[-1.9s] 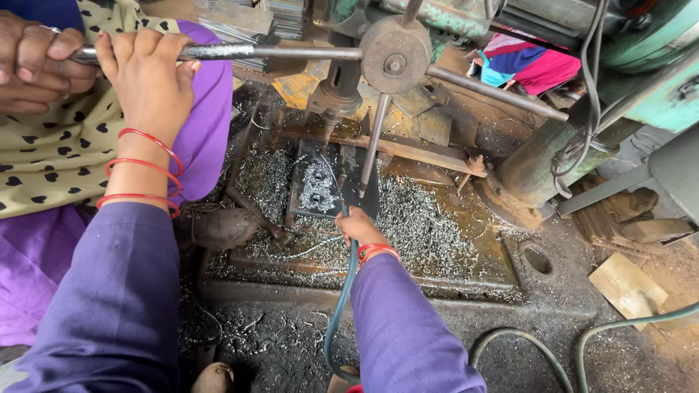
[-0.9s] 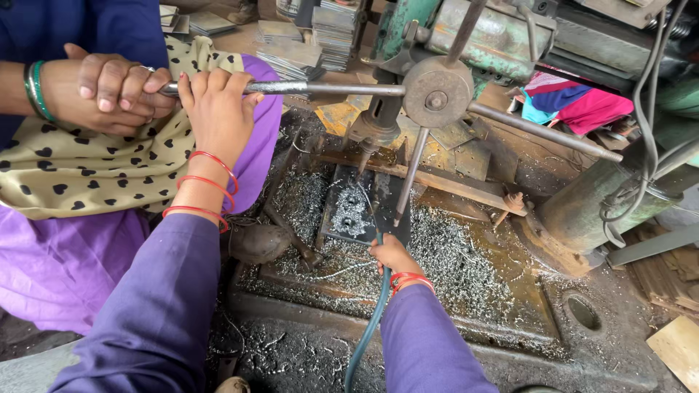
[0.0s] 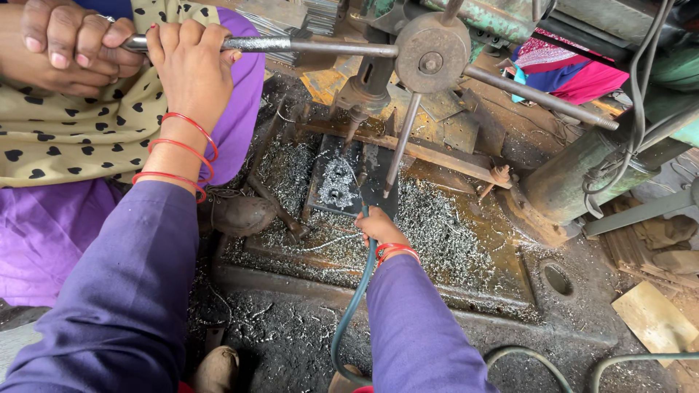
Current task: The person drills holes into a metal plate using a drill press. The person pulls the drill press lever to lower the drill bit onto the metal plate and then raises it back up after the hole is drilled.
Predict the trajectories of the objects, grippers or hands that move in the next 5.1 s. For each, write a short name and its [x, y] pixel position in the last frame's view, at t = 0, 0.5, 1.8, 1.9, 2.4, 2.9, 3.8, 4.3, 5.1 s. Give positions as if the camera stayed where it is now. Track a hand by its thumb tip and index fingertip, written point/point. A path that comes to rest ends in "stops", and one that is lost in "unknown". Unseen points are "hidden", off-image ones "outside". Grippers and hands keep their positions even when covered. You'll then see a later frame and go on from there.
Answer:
left hand: [230, 57]/[222, 40] [229, 60]/[222, 41] [226, 62]/[223, 39] [226, 61]/[222, 41] [229, 58]/[224, 41] [228, 59]/[222, 42] [228, 67]/[226, 49] [229, 67]/[224, 49] [223, 71]/[224, 52]

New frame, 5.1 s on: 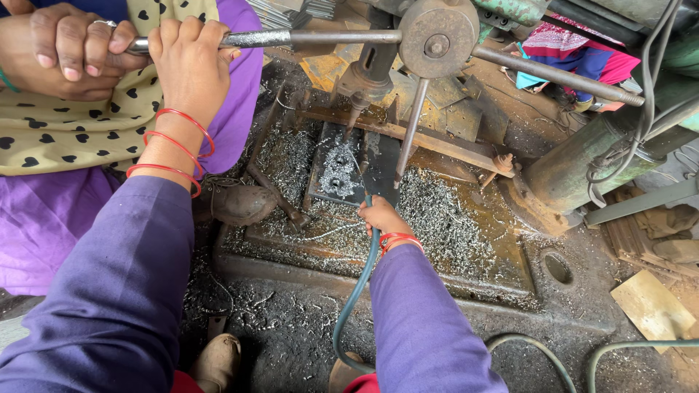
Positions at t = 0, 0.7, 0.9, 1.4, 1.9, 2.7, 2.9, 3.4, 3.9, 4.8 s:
left hand: [222, 56]/[222, 36] [221, 61]/[223, 42] [224, 62]/[225, 42] [227, 63]/[225, 45] [232, 63]/[225, 46] [236, 65]/[227, 48] [236, 67]/[227, 49] [235, 68]/[229, 51] [233, 71]/[231, 54] [229, 74]/[228, 61]

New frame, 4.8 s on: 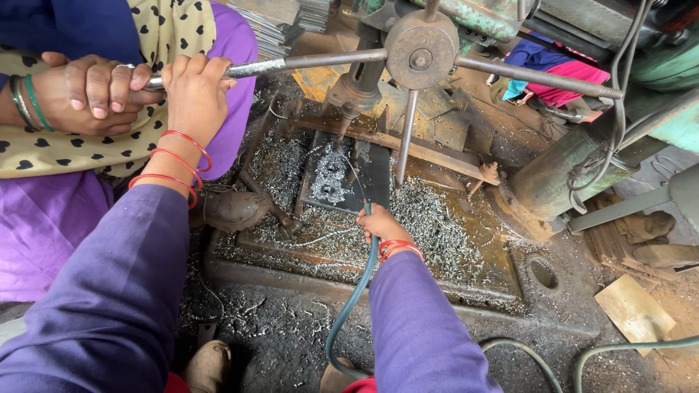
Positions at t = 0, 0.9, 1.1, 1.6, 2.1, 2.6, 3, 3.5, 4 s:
left hand: [227, 83]/[226, 71] [227, 85]/[228, 72] [228, 85]/[227, 72] [237, 88]/[224, 74] [225, 89]/[219, 85] stops

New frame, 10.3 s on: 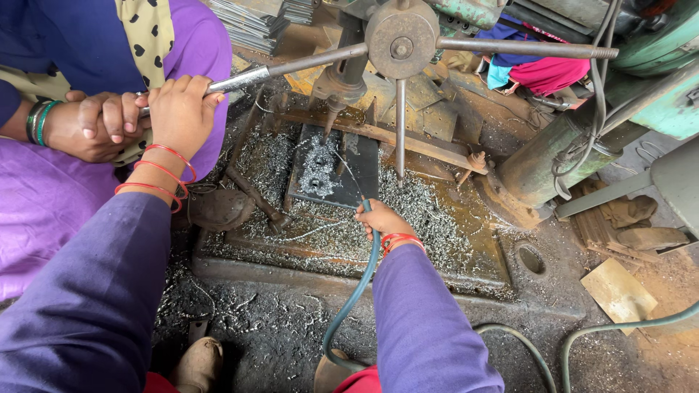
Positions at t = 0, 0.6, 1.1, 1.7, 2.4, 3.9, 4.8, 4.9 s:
blue-green coolant hose: [366, 277] [367, 278] [366, 278] [367, 278] [368, 278] [371, 272] [376, 268] [377, 261]

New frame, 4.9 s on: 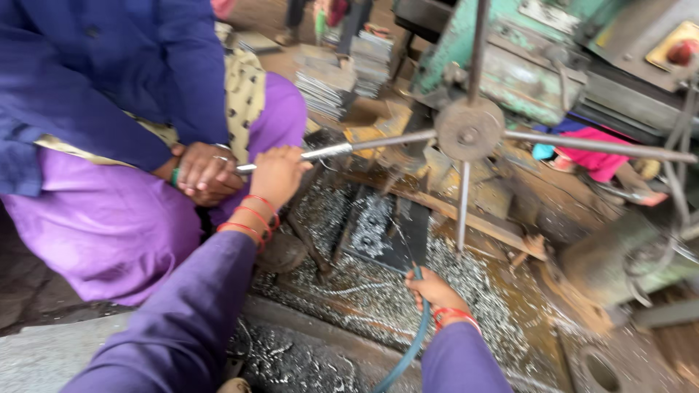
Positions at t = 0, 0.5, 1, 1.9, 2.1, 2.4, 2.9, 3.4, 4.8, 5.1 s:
drill press spoked feed lever: [469, 134] [465, 109] [471, 135] [467, 133] [467, 132] [465, 133] [464, 134] [462, 132] [468, 132] [469, 131]
blue-green coolant hose: [421, 335] [405, 322] [414, 336] [409, 346] [411, 346] [411, 345] [408, 346] [408, 345] [411, 339] [411, 338]
left hand: [308, 165]/[298, 158] [298, 144]/[291, 146] [311, 166]/[305, 156] [305, 172]/[299, 161] [305, 171]/[298, 162] [305, 172]/[299, 162] [306, 173]/[299, 163] stops

